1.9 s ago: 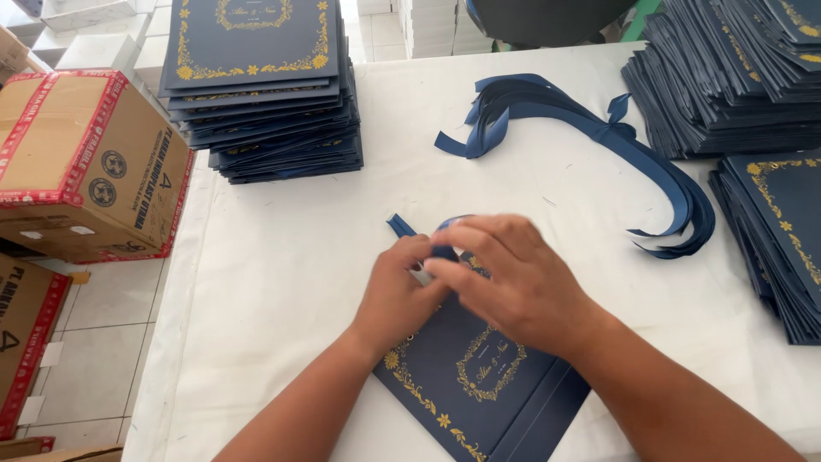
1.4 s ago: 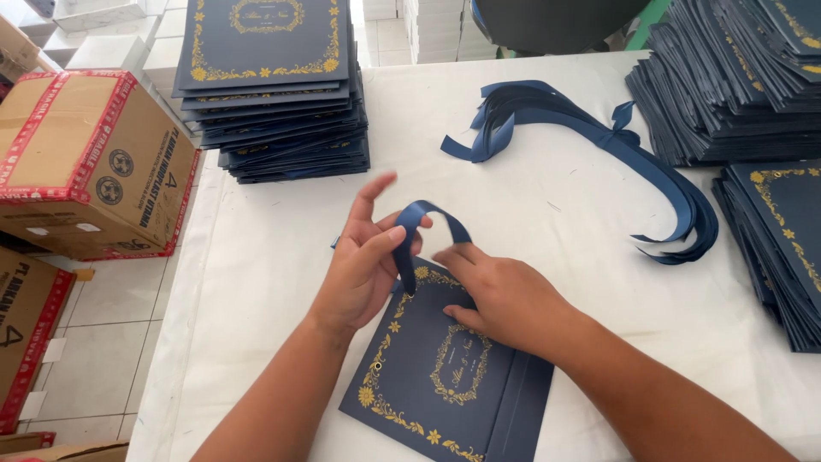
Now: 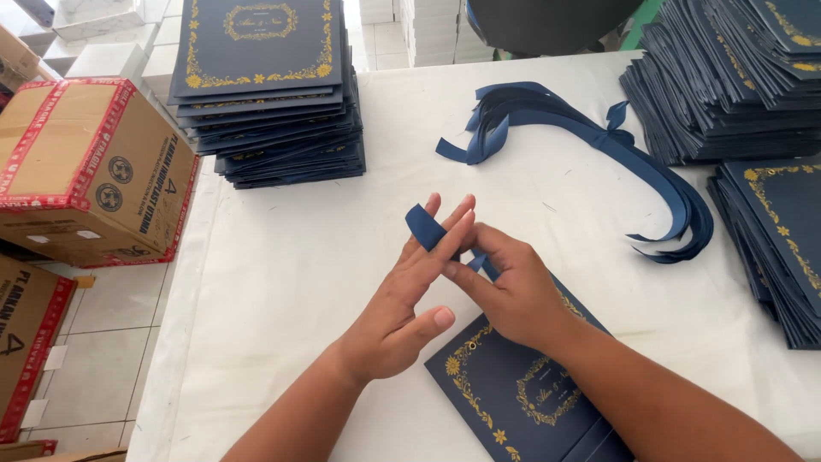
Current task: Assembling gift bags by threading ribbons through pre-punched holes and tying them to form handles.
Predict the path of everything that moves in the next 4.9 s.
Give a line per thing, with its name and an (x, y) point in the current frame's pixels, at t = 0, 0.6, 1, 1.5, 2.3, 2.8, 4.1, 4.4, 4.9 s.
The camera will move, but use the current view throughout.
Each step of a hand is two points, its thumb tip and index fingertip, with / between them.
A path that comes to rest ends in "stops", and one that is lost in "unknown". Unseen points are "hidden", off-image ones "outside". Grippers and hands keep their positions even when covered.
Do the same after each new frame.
navy gift bag with gold floral print: (539, 382) (539, 382) (539, 382) (539, 382) (539, 382) (539, 382) (539, 382) (520, 349) (506, 333)
navy satin ribbon: (446, 244) (452, 252) (464, 252) (468, 251) (451, 255) (465, 255) (496, 248) (531, 240) (498, 214)
left hand: (451, 305)/(470, 217) (444, 254)/(434, 239) (435, 247)/(434, 240) (443, 256)/(443, 245) (429, 264)/(435, 256) (429, 262)/(439, 254) (465, 335)/(453, 321) (457, 320)/(454, 309) (432, 278)/(442, 284)
right hand: (446, 259)/(444, 250) (460, 251)/(463, 228) (452, 252)/(448, 242) (457, 247)/(454, 249) (453, 262)/(444, 264) (448, 260)/(444, 260) (472, 254)/(478, 260) (473, 301)/(473, 305) (452, 281)/(460, 286)

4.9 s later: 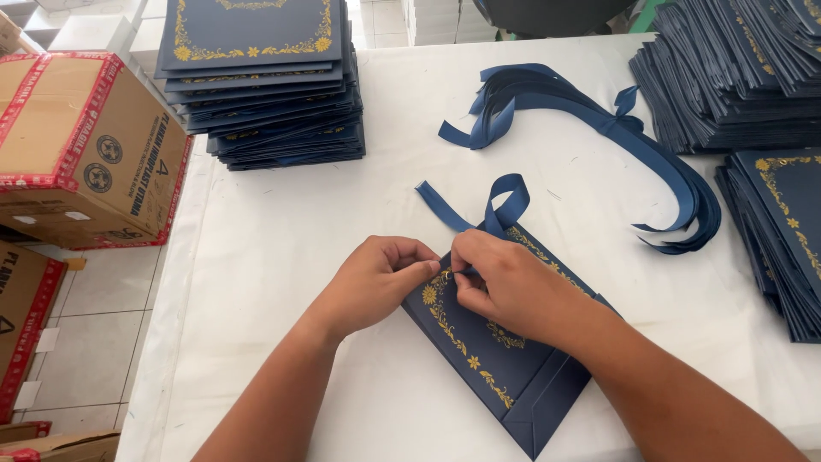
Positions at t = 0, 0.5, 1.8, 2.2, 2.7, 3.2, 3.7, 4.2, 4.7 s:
navy gift bag with gold floral print: (513, 327) (506, 321) (454, 398) (447, 399) (448, 386) stops
navy satin ribbon: (505, 203) (510, 196) (441, 298) (455, 296) (434, 306) (433, 312) (433, 307) stops
left hand: (435, 268)/(445, 275) (426, 292)/(449, 285) (361, 217)/(353, 199) (407, 276)/(380, 288) (393, 236)/(378, 249) (386, 277)/(373, 283) (387, 251)/(376, 261) (391, 238)/(376, 258) (399, 201)/(386, 195)
right hand: (456, 272)/(464, 277) (447, 285)/(458, 288) (432, 296)/(418, 251) (474, 278)/(491, 279) (467, 204)/(475, 207) (459, 265)/(472, 272) (462, 243)/(469, 251) (456, 234)/(469, 253) (438, 212)/(446, 214)

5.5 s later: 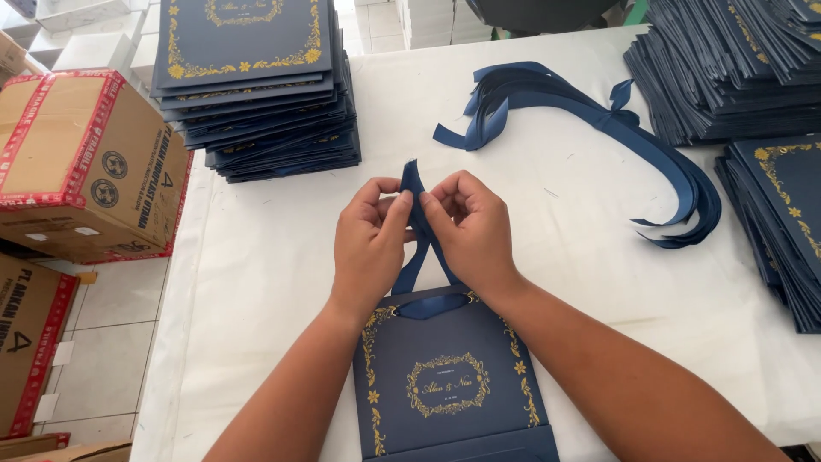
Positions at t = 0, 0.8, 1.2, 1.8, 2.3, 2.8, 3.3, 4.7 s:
navy gift bag with gold floral print: (449, 386) (449, 386) (449, 386) (449, 386) (449, 386) (449, 386) (428, 338) (426, 333)
navy satin ribbon: (426, 250) (426, 250) (425, 250) (429, 254) (428, 257) (411, 238) (394, 216) (409, 221)
left hand: (407, 199)/(414, 196) (407, 185)/(404, 184) (406, 191)/(402, 196) (406, 212)/(414, 193) (414, 220)/(414, 208) (388, 184)/(393, 190) (335, 160)/(341, 171) (399, 210)/(376, 171)
right hand: (425, 192)/(428, 206) (411, 190)/(407, 197) (412, 196)/(411, 200) (409, 204)/(413, 213) (402, 215)/(407, 220) (395, 229)/(412, 222) (410, 222)/(412, 216) (409, 215)/(410, 217)

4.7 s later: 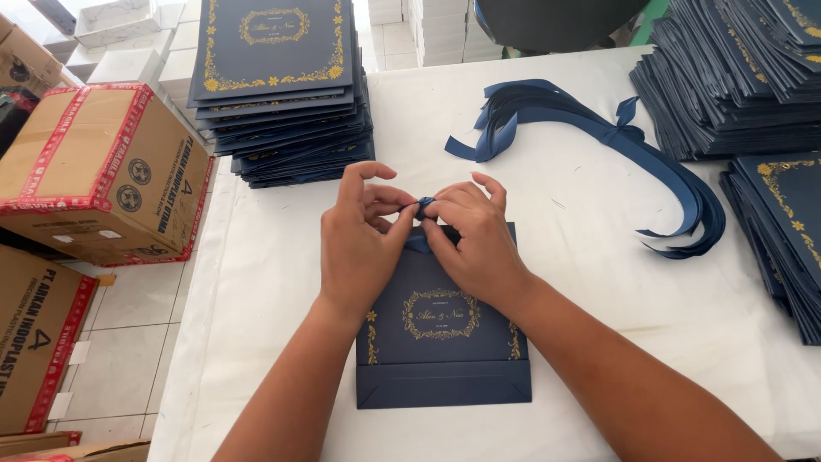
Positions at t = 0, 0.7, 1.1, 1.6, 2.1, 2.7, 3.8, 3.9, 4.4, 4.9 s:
navy satin ribbon: (422, 225) (429, 225) (430, 232) (425, 233) (434, 224) (428, 247) (422, 238) (422, 235) (429, 239) (431, 242)
left hand: (413, 214)/(393, 176) (422, 215)/(400, 186) (408, 213)/(379, 159) (397, 203)/(364, 180) (422, 200)/(430, 195) (421, 244)/(424, 235) (407, 200)/(409, 204) stops
right hand: (422, 219)/(422, 221) (427, 216)/(437, 218) (428, 213)/(432, 211) (420, 217)/(428, 217) (442, 203)/(452, 208) (416, 238)/(433, 232) (424, 212)/(415, 212) (424, 212)/(414, 219) (428, 207)/(419, 220) (434, 208)/(422, 215)

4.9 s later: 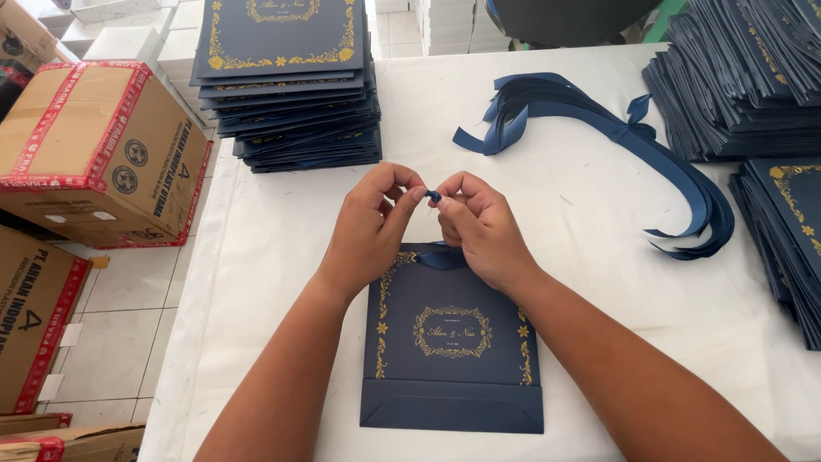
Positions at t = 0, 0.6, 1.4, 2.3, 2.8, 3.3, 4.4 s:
navy gift bag with gold floral print: (452, 334) (452, 334) (452, 334) (452, 334) (452, 334) (452, 334) (531, 419)
navy satin ribbon: (439, 234) (449, 232) (455, 238) (457, 238) (456, 238) (457, 237) outside
left hand: (420, 186)/(424, 191) (450, 214)/(460, 210) (449, 216)/(455, 228) (454, 226)/(454, 233) (453, 223)/(456, 228) (459, 222)/(460, 208) outside
right hand: (443, 200)/(431, 206) (434, 197)/(444, 200) (447, 210)/(450, 203) (461, 217)/(461, 216) (465, 221)/(473, 227) (465, 214)/(470, 215) outside/(533, 454)

